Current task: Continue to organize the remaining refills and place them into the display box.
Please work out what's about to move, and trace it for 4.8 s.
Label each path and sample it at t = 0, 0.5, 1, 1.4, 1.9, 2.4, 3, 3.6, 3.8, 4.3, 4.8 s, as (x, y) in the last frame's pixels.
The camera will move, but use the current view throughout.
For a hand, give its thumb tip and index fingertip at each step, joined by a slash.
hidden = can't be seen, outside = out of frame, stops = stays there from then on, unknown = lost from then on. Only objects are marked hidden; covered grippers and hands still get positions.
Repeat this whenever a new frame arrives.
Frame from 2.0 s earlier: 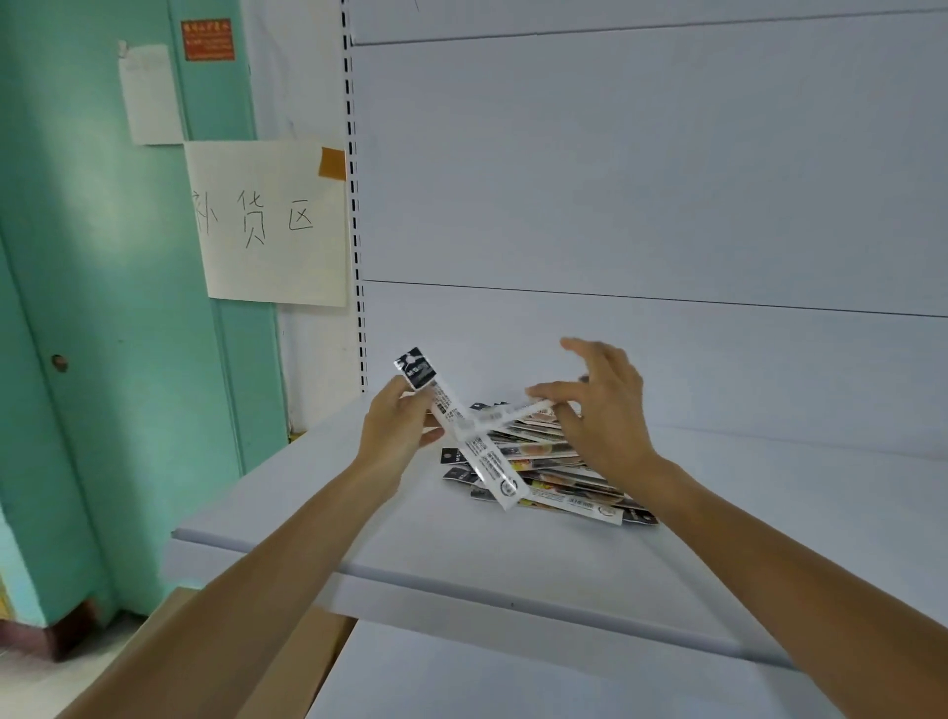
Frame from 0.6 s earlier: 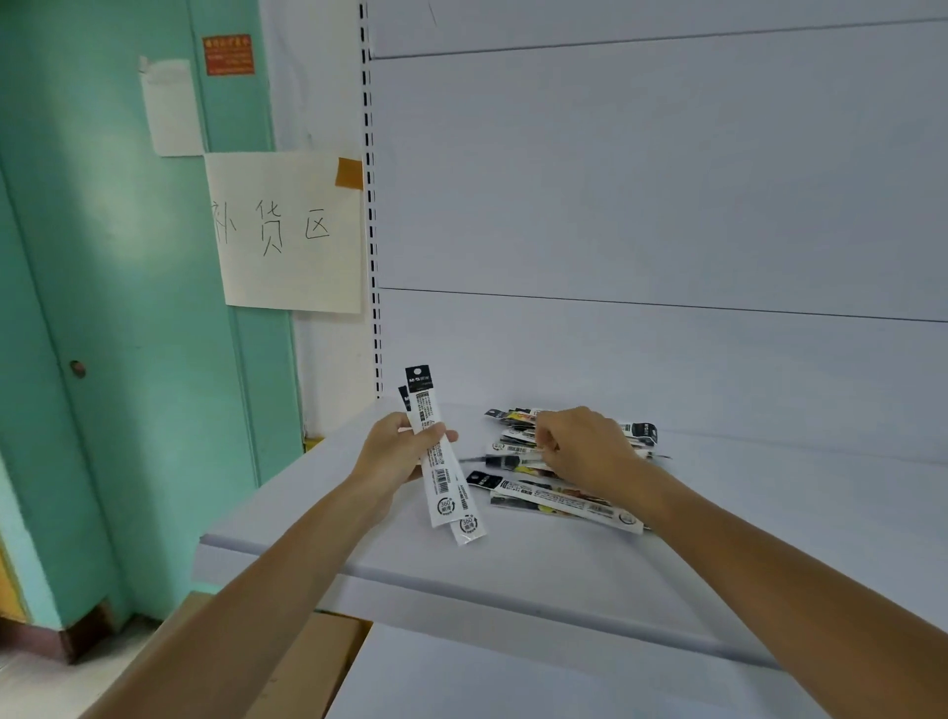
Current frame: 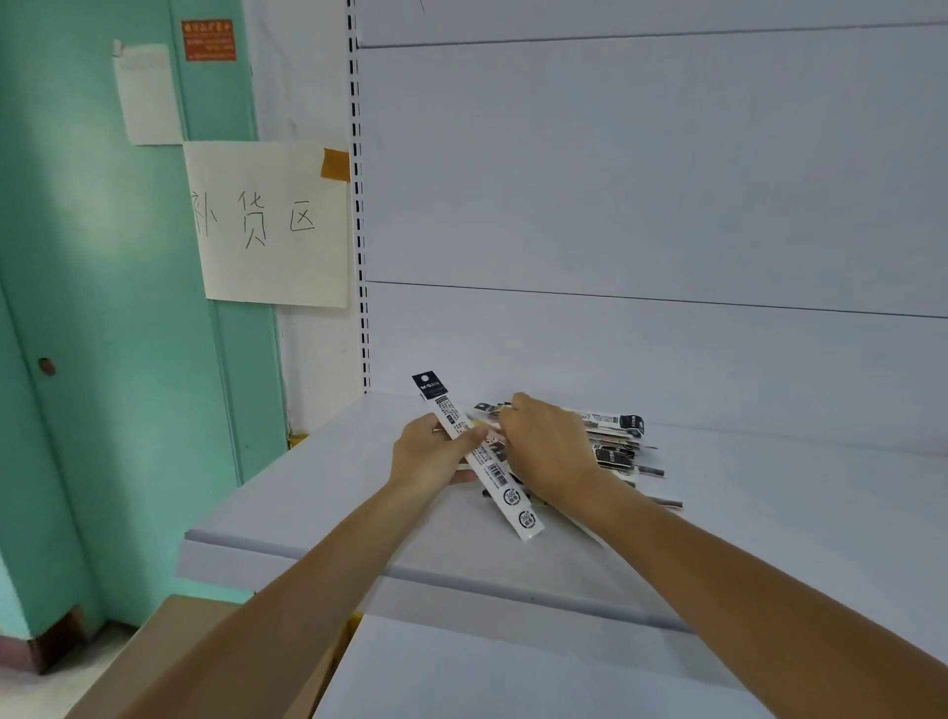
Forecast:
bunch of packaged pen refills: (478, 455) (462, 431) (473, 456) (529, 469) (567, 480) (821, 517) outside outside outside outside outside
left hand: (482, 427)/(476, 428) (462, 415)/(466, 416) (479, 463)/(471, 431) (522, 464)/(521, 446) (585, 490)/(572, 478) (902, 543)/(853, 485) outside outside outside outside outside
right hand: (505, 420)/(505, 422) (459, 465)/(458, 422) (504, 470)/(483, 439) (539, 431)/(548, 461) (618, 484)/(606, 456) (913, 499)/(890, 488) outside outside outside outside outside

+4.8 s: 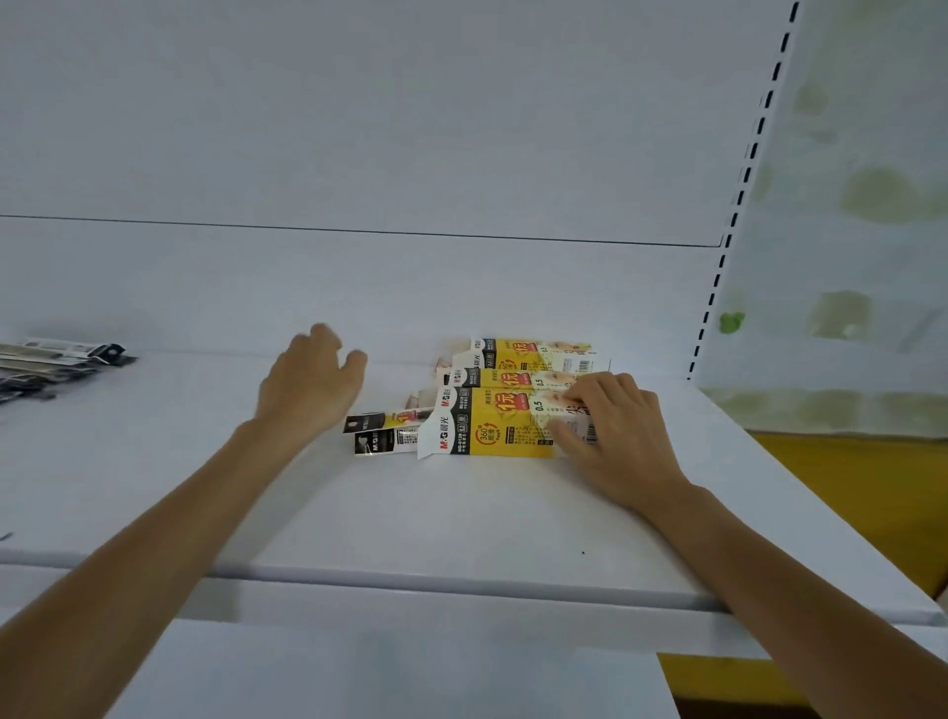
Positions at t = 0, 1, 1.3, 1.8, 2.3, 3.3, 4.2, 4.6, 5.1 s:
left hand: (350, 350)/(339, 348) (435, 408)/(438, 420) (264, 452)/(255, 414) outside outside outside outside outside outside
right hand: (555, 418)/(566, 404) (551, 418)/(570, 407) (476, 419)/(475, 375) outside outside outside/(8, 331) outside outside outside

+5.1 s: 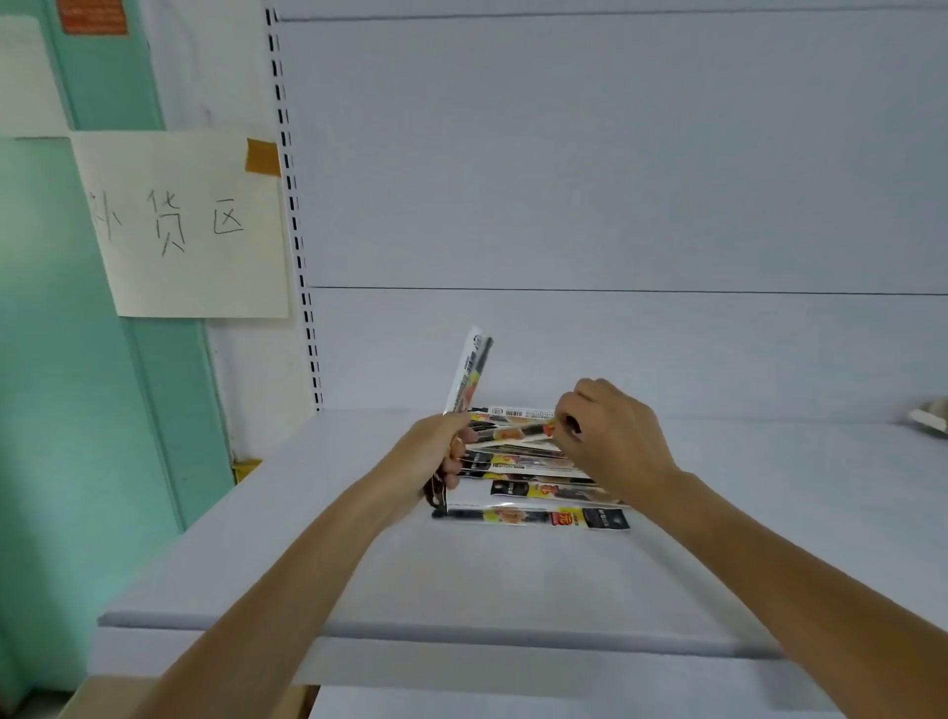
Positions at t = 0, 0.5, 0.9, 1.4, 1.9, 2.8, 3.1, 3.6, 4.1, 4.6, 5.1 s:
bunch of packaged pen refills: (461, 403) (484, 425) (473, 452) (497, 477) (599, 443) outside outside outside outside outside hidden
left hand: (468, 418)/(477, 437) (496, 454)/(511, 464) (454, 454)/(452, 474) (488, 475)/(488, 445) (597, 444)/(590, 442) outside outside outside outside outside outside
right hand: (561, 426)/(568, 431) (498, 470)/(479, 466) (530, 478)/(508, 388) (526, 478)/(540, 459) (808, 433)/(793, 403) outside outside outside outside outside outside

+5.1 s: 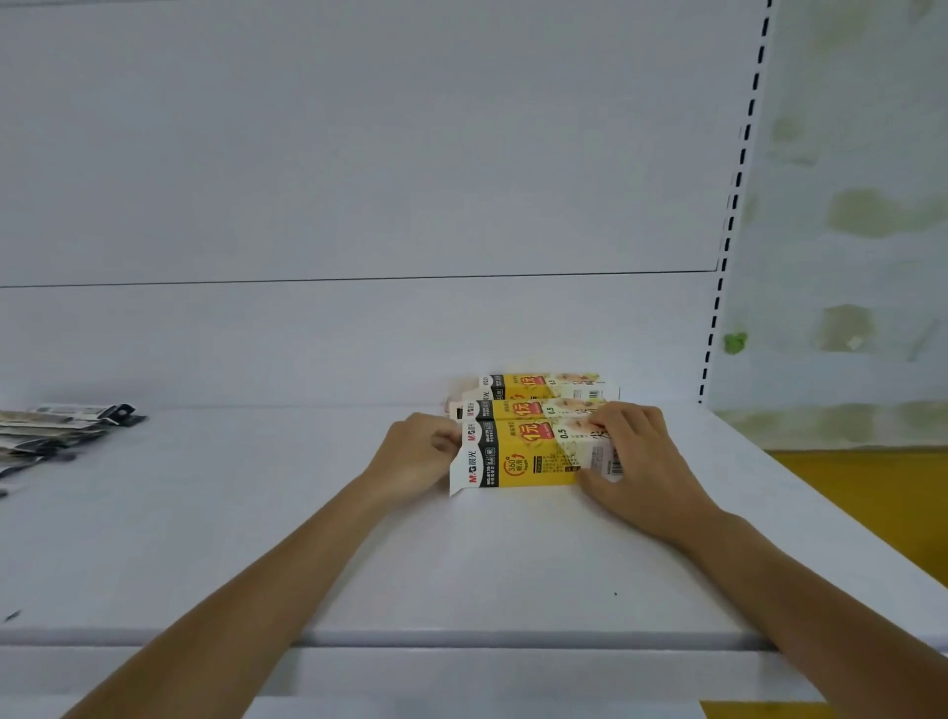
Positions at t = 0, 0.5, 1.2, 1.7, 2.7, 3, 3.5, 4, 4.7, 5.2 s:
left hand: (460, 453)/(482, 454) (465, 450)/(472, 449) outside outside outside outside outside outside outside outside
right hand: (577, 468)/(585, 421) (586, 456)/(597, 412) outside outside outside outside outside outside outside outside

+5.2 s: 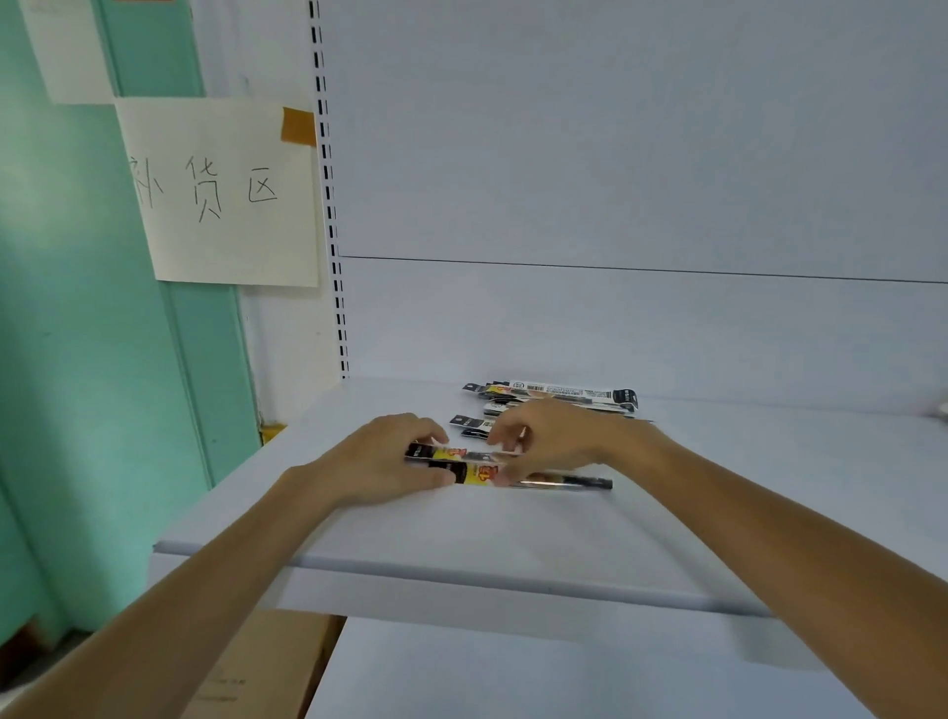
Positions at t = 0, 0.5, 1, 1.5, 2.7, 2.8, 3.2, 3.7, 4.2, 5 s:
bunch of packaged pen refills: (496, 470) (501, 457) (521, 451) (518, 453) (882, 474) outside outside outside outside outside
left hand: (454, 470)/(453, 434) (477, 462)/(457, 450) (480, 454)/(466, 447) (527, 482)/(485, 463) (890, 456)/(857, 478) outside outside outside outside outside
right hand: (488, 479)/(487, 447) (541, 491)/(543, 460) (543, 401)/(568, 433) (556, 407)/(578, 450) outside outside outside outside outside outside

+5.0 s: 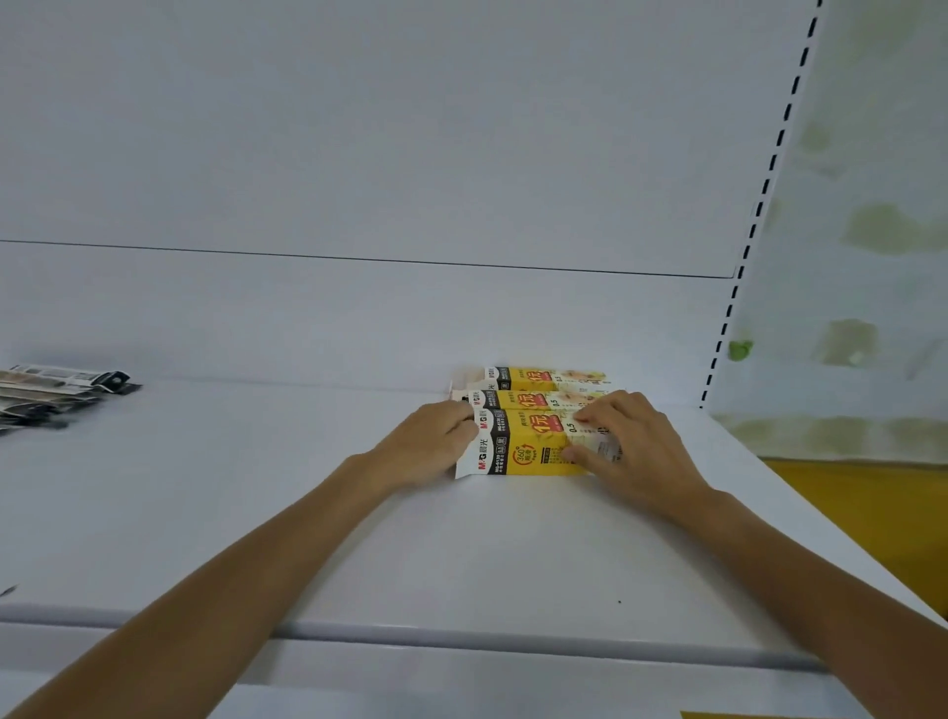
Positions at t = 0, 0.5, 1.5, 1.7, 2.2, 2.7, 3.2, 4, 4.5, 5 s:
bunch of packaged pen refills: (407, 445) (440, 444) hidden hidden hidden hidden hidden hidden hidden hidden
yellow refill display box: (539, 442) (537, 444) (543, 446) (544, 446) (551, 454) (562, 461) (616, 460) hidden hidden hidden
left hand: (468, 422)/(462, 445) (432, 440)/(430, 446) (472, 438)/(470, 412) (470, 436)/(483, 412) (476, 439)/(473, 439) (515, 490)/(521, 481) (235, 506)/(229, 458) outside outside outside
right hand: (563, 447)/(576, 424) (564, 446)/(577, 423) (569, 447)/(579, 426) (568, 449)/(578, 426) (571, 455)/(585, 421) (579, 461)/(594, 429) (420, 438)/(410, 375) outside outside outside

